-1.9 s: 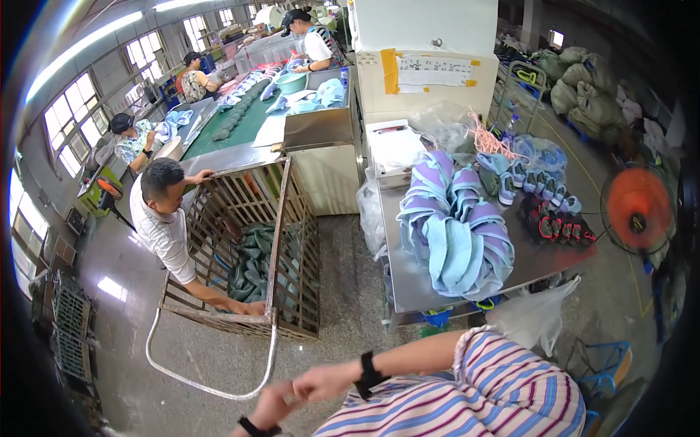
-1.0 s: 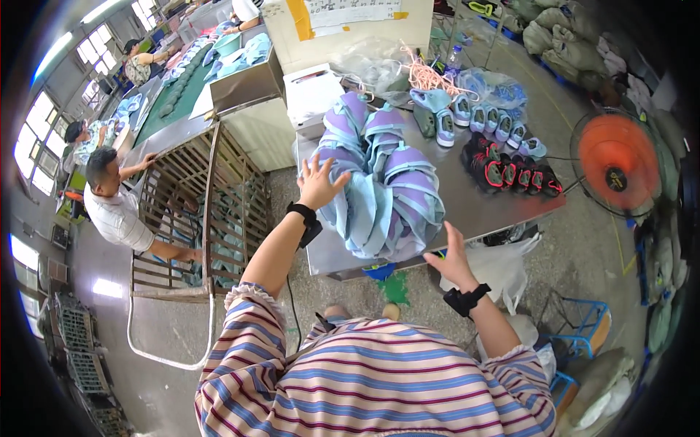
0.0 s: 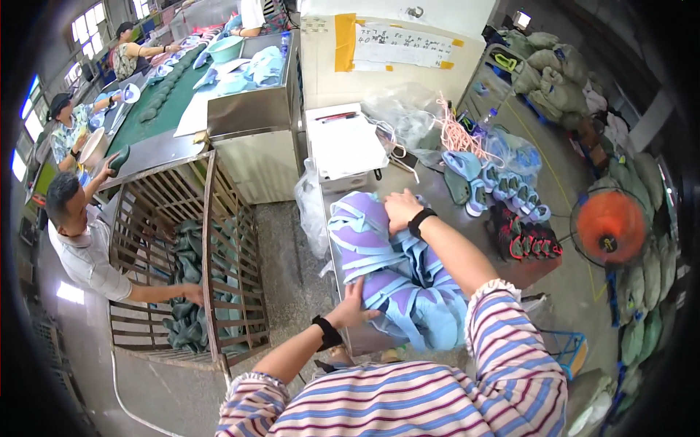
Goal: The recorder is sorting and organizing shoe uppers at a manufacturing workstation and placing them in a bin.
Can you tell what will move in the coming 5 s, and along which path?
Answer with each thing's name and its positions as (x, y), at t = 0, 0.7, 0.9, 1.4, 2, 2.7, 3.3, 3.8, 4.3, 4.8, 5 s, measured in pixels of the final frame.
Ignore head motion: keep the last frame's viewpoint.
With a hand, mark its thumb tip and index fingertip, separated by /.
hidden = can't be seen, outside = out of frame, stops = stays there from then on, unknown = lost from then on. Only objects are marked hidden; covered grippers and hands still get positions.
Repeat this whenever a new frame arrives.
stack of light blue and purple shoe uppers: (377, 234) (496, 103) (488, 149) (434, 218) (438, 229) (451, 247) (449, 256) (450, 262) (460, 261) (466, 260) (466, 260)
stack of light blue and purple shoe uppers: (410, 306) (412, 128) (398, 204) (353, 222) (343, 229) (359, 245) (346, 272) (338, 272) (334, 273) (343, 274) (342, 269)
left hand: (377, 315)/(363, 277) (373, 190)/(364, 156) (345, 208)/(348, 182) (373, 284)/(370, 245) (339, 288)/(361, 257) (352, 296)/(374, 287) (379, 237)/(382, 231) (367, 247)/(370, 239) (383, 256)/(381, 254) (398, 252)/(393, 249) (397, 244)/(392, 246)
right hand: (395, 232)/(392, 212) (517, 156)/(514, 147) (483, 243)/(478, 224) (422, 286)/(416, 280) (423, 295)/(406, 265) (436, 311)/(419, 288) (434, 221)/(432, 211) (388, 234)/(393, 233) (393, 252)/(398, 251) (419, 236)/(415, 242) (418, 236)/(410, 236)

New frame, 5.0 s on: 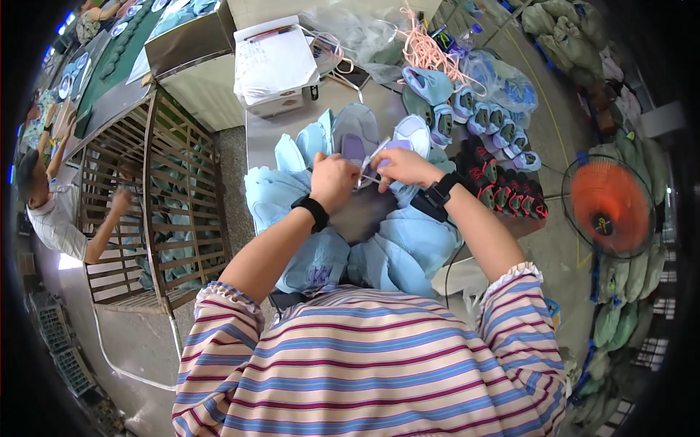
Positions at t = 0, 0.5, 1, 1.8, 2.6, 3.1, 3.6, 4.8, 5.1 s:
stack of light blue and purple shoe uppers: (413, 232) (413, 232) (413, 232) (413, 232) (413, 232) (427, 194) (432, 182) (413, 187) (315, 121)
stack of light blue and purple shoe uppers: (290, 208) (286, 214) (288, 210) (299, 204) (301, 196) (282, 174) (268, 153) (259, 182) (259, 182)
white tie string: (370, 178) (360, 177) (419, 134) (352, 117) hidden hidden hidden hidden hidden
white tie string: hidden hidden hidden hidden hidden hidden (363, 232) (324, 276) hidden
left hand: (356, 179)/(351, 181) (356, 181)/(356, 178) (366, 169)/(361, 169) (355, 118)/(352, 118) (333, 147)/(333, 135) (366, 268)/(374, 224) (353, 222)/(343, 220) (390, 157)/(378, 124) (220, 90)/(225, 56)
right hand: (381, 171)/(373, 170) (366, 165)/(358, 164) (459, 66)/(453, 79) (346, 133)/(349, 130) (389, 121)/(388, 69) (409, 257)/(422, 240) (420, 238)/(437, 216) (404, 254)/(441, 210) (378, 229)/(454, 109)

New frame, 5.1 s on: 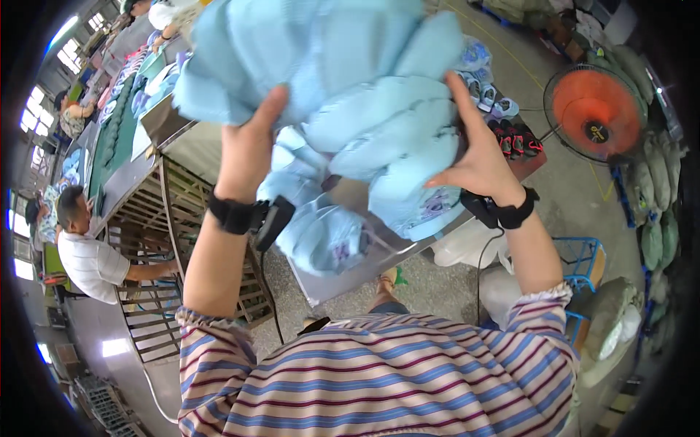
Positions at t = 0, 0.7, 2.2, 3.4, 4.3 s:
stack of light blue and purple shoe uppers: (355, 104) (161, 214) (229, 59) (197, 72) (197, 72)
stack of light blue and purple shoe uppers: (304, 208) (304, 208) hidden (366, 206) (385, 207)
white tie string: hidden hidden hidden (383, 256) (438, 258)
left hand: (279, 94)/(272, 76) (158, 238)/(154, 217) (223, 68)/(220, 65) (391, 116)/(412, 118) (330, 195)/(332, 202)
right hand: (422, 187)/(447, 76) (225, 234)/(174, 165) (228, 83)/(229, 75) (426, 250)/(429, 242) (451, 266)/(447, 267)

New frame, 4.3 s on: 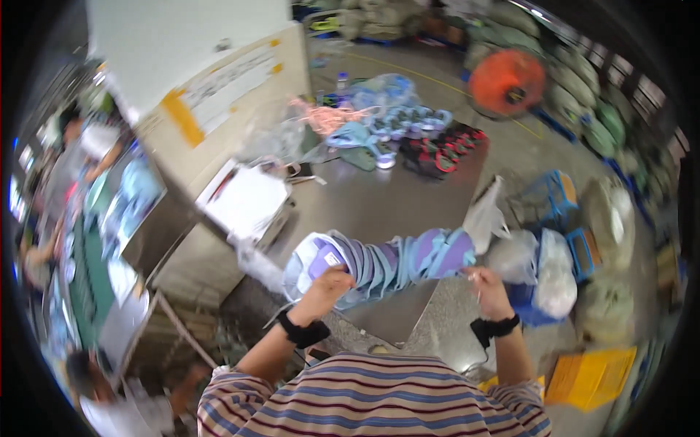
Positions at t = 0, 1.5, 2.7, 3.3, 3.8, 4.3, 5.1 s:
stack of light blue and purple shoe uppers: (383, 265) outside outside hidden hidden hidden hidden
white tie string: (477, 282) outside hidden hidden hidden hidden hidden
left hand: (350, 283)/(353, 288) outside unknown
right hand: (474, 280)/(471, 283) outside outside outside unknown

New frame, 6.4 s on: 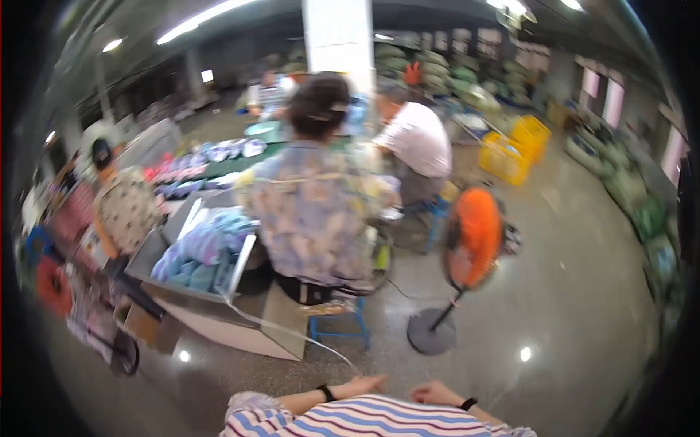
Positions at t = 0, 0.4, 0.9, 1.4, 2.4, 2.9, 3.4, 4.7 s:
white tie string: (295, 333) (493, 367) (519, 332) (552, 254) (552, 182) (516, 147) (509, 143) (487, 148)
left hand: (373, 387)/(376, 372) (460, 368)/(453, 370) (523, 305)/(525, 311) (548, 240)/(544, 244) (553, 174)/(551, 179) (516, 145)/(516, 143) (510, 138)/(508, 139) (488, 146)/(485, 149)
right hand: (416, 398)/(411, 398) (526, 367)/(525, 363) (533, 354)/(532, 350) (556, 255)/(545, 254) (550, 183)/(547, 184) (519, 150)/(519, 155) (509, 147)/(507, 149) (508, 155)/(509, 157)

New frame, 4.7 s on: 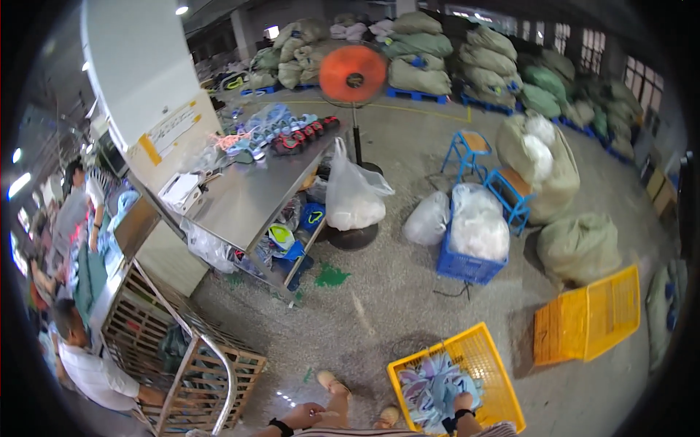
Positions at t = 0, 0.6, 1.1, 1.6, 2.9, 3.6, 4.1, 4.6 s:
ring-shaped bundle of light blue shoe uppers: (437, 393) (393, 232) (258, 154) (263, 189) (271, 162) (260, 180) (261, 188) (275, 204)
white tie string: (326, 414) (324, 334) (251, 321) hidden (420, 199) hidden hidden hidden
left hand: (323, 417)/(324, 411) (325, 341)/(327, 340) (261, 322)/(254, 318) (270, 248)/(256, 245) (287, 225)/(289, 216) (288, 246)/(275, 229) (296, 224)/(279, 207) (289, 227)/(283, 211)
right hand: (462, 396)/(462, 396) (388, 187)/(386, 192) (333, 151)/(339, 152) (297, 242)/(297, 244) (411, 198)/(410, 199) (403, 224)/(403, 223) (322, 196)/(306, 181) (316, 204)/(294, 203)

